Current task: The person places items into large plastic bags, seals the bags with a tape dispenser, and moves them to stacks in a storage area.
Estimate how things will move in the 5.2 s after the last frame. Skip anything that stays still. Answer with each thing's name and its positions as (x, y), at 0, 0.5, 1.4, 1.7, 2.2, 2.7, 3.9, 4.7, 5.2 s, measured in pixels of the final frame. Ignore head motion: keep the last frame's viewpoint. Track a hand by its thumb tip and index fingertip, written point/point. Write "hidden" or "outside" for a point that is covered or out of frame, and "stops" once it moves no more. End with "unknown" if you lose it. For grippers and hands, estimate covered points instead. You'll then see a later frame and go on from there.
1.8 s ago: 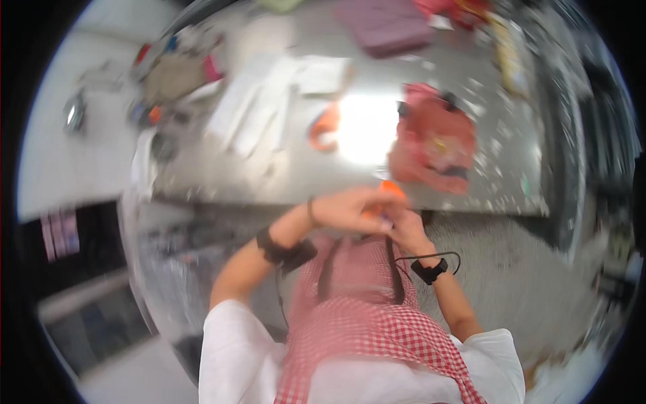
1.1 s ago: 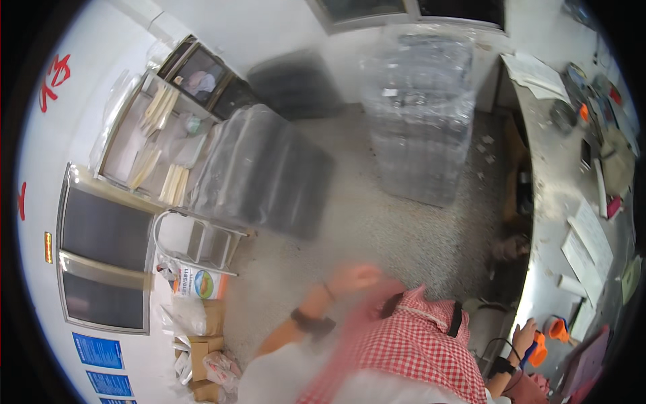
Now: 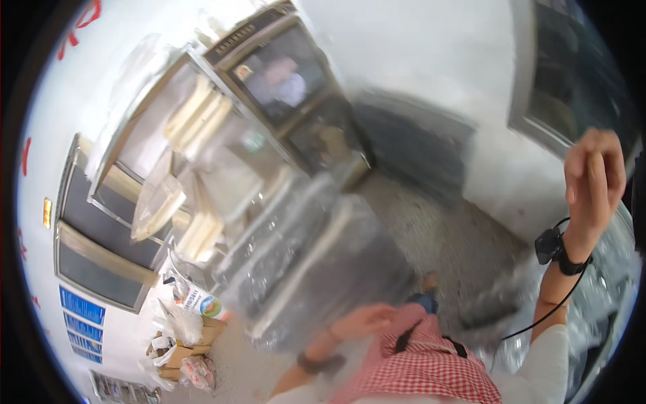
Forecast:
roll of clear tape: hidden hidden hidden hidden (207, 27) (217, 23) (220, 19) (264, 1) (295, 81)
left hand: (387, 325)/(393, 310) (342, 134)/(344, 126) (220, 31)/(199, 42) (220, 32)/(190, 41) (213, 34)/(203, 43) (207, 32)/(205, 35) (199, 27)/(195, 33) (214, 22)/(210, 26) (303, 75)/(286, 83)
right hand: (594, 153)/(582, 140) (311, 7)/(314, 11) (198, 31)/(198, 29) (192, 29)/(193, 29) (199, 11)/(201, 11) (207, 10)/(207, 7) (211, 8)/(211, 6) outside (292, 85)/(290, 92)

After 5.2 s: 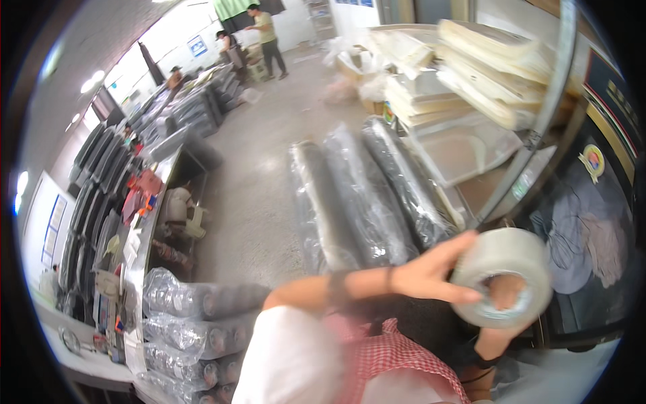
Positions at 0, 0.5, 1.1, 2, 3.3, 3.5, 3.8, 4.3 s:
roll of clear tape: (502, 278) (231, 245) (192, 226) (164, 187) (133, 198) stops
left hand: (468, 301)/(486, 253) (218, 257)/(219, 240) (178, 226)/(182, 225) (154, 188)/(156, 188) (132, 206)/(133, 207) stops
right hand: (519, 267)/(503, 257) (245, 233)/(242, 228) (198, 221)/(197, 220) (167, 184)/(169, 188) (132, 193)/(133, 194) (133, 195)/(133, 195) (131, 194)/(132, 193) (132, 200)/(133, 197)

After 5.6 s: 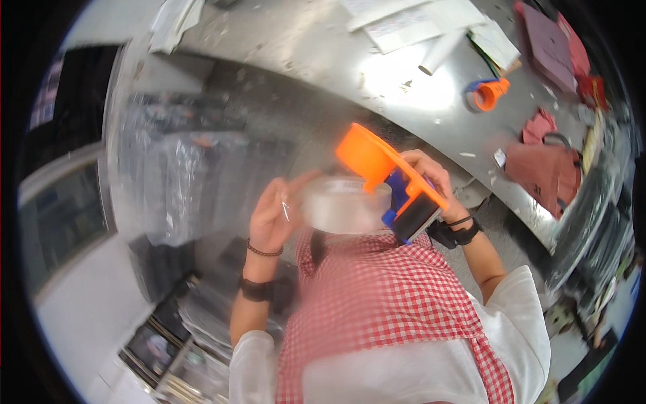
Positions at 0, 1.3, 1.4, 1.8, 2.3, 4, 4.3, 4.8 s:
orange and blue tape dispenser: (389, 180) (196, 200) (182, 190) (123, 178) (137, 174) (151, 239) stops
roll of clear tape: (345, 205) (197, 222) (182, 212) (122, 197) (120, 171) (145, 236) (147, 228) (151, 227)
large clear plastic bag of dark items: (202, 189) (202, 189) (202, 189) (202, 189) (202, 189) (228, 157) (217, 169) (243, 180)
left hand: (280, 195)/(284, 193) (193, 231)/(198, 213) (180, 225)/(182, 209) (148, 204)/(149, 199) (140, 237)/(139, 238) (175, 233)/(182, 230) (162, 180)/(163, 181) (182, 133)/(183, 132)
right hand: (414, 187)/(410, 181) (181, 184)/(191, 200) (174, 170)/(178, 191) (114, 171)/(126, 186) (136, 168)/(129, 171) (143, 239)/(152, 234) stops

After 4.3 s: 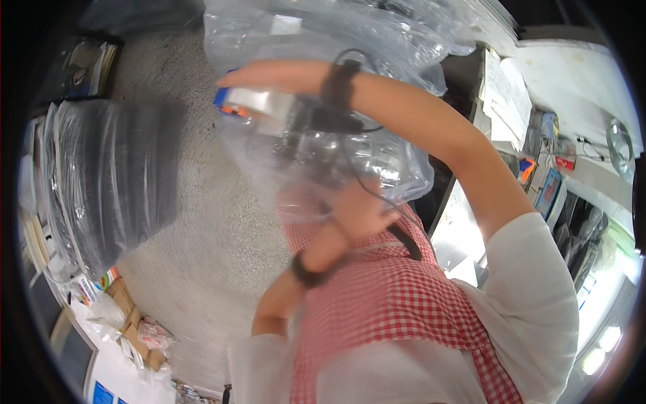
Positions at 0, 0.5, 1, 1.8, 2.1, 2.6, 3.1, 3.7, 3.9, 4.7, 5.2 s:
orange and blue tape dispenser: (234, 102) (237, 109) (395, 163) (398, 179) (459, 248) (446, 263) stops
roll of clear tape: (264, 109) (265, 115) (436, 185) (404, 188) (449, 250) (441, 271) stops
large clear plastic bag of dark items: (325, 157) (308, 170) (298, 145) (349, 170) (370, 194) (366, 194) (370, 218) (334, 254) (335, 263) (371, 272) (371, 248)
left hand: (391, 212)/(379, 190) (412, 176)/(409, 171) (341, 148)/(335, 140) (323, 160)/(322, 169) (349, 177)/(350, 183) (386, 197)/(382, 203) (308, 289)/(311, 256) (271, 304)/(271, 301) (289, 238)/(286, 232) (291, 225)/(293, 219) (397, 250)/(390, 245)
right hand: (222, 84)/(232, 100) (221, 97)/(234, 116) (421, 176)/(400, 159) (385, 186)/(395, 177) (447, 240)/(455, 247) (468, 304)/(479, 304) outside (378, 302)/(374, 296) (384, 281)/(372, 276) (402, 316)/(408, 312) (384, 278)/(386, 274)

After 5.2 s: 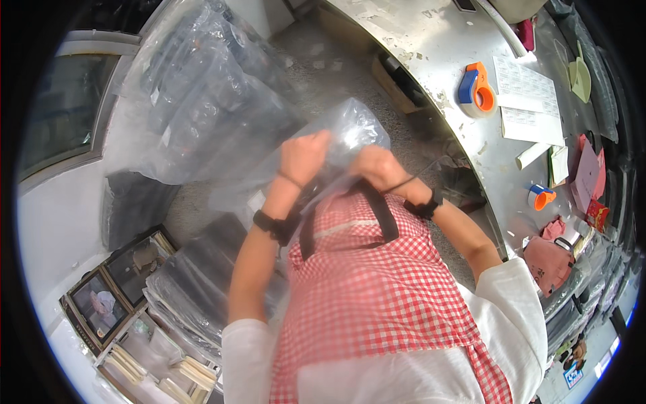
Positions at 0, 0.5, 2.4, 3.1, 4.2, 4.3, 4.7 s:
large clear plastic bag of dark items: (308, 162) (296, 176) (301, 204) (308, 197) (302, 177) (301, 174) (299, 184)
left hand: (330, 138)/(319, 142) (343, 172)/(340, 170) (276, 266)/(273, 266) (274, 242)/(275, 237) (262, 210)/(262, 215) (272, 206)/(268, 206) (292, 196)/(289, 202)
right hand: (359, 170)/(354, 166) (353, 159)/(344, 153) (390, 186)/(385, 184) (369, 171)/(367, 169) (303, 200)/(301, 186) (306, 202)/(307, 189) (351, 162)/(351, 156)

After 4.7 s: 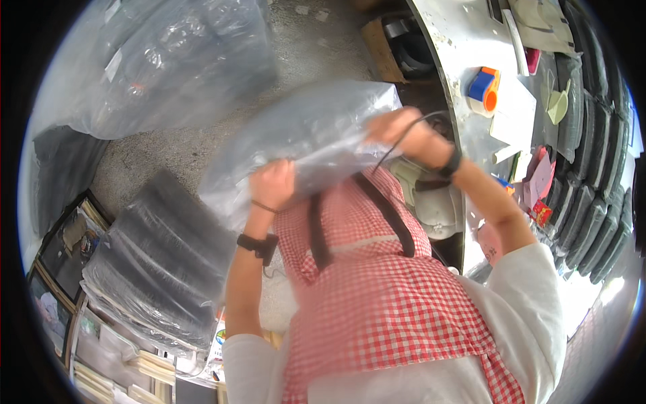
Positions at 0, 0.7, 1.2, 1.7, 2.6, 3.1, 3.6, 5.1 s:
orange and blue tape dispenser: (485, 90) (485, 90) (487, 91) (442, 94) (353, 82) (363, 176) (348, 163) (280, 188)
roll of clear tape: (482, 101) (482, 101) (484, 101) (442, 114) (362, 121) hidden hidden hidden
large clear plastic bag of dark items: (301, 149) (304, 140) (330, 128) (305, 142) (287, 158) (289, 144) (289, 135) (272, 131)
left hand: (288, 163)/(281, 170) (320, 146)/(312, 141) (323, 133)/(312, 144) (333, 140)/(323, 149) (341, 140)/(326, 147) (327, 119)/(315, 126) (318, 121)/(307, 121) (223, 156)/(217, 157)
right hand: (374, 133)/(373, 126) (332, 141)/(331, 134) (469, 95)/(481, 97) (484, 101)/(460, 107) (368, 88)/(357, 94) (377, 205)/(374, 190) (345, 170)/(356, 166) (277, 200)/(292, 187)

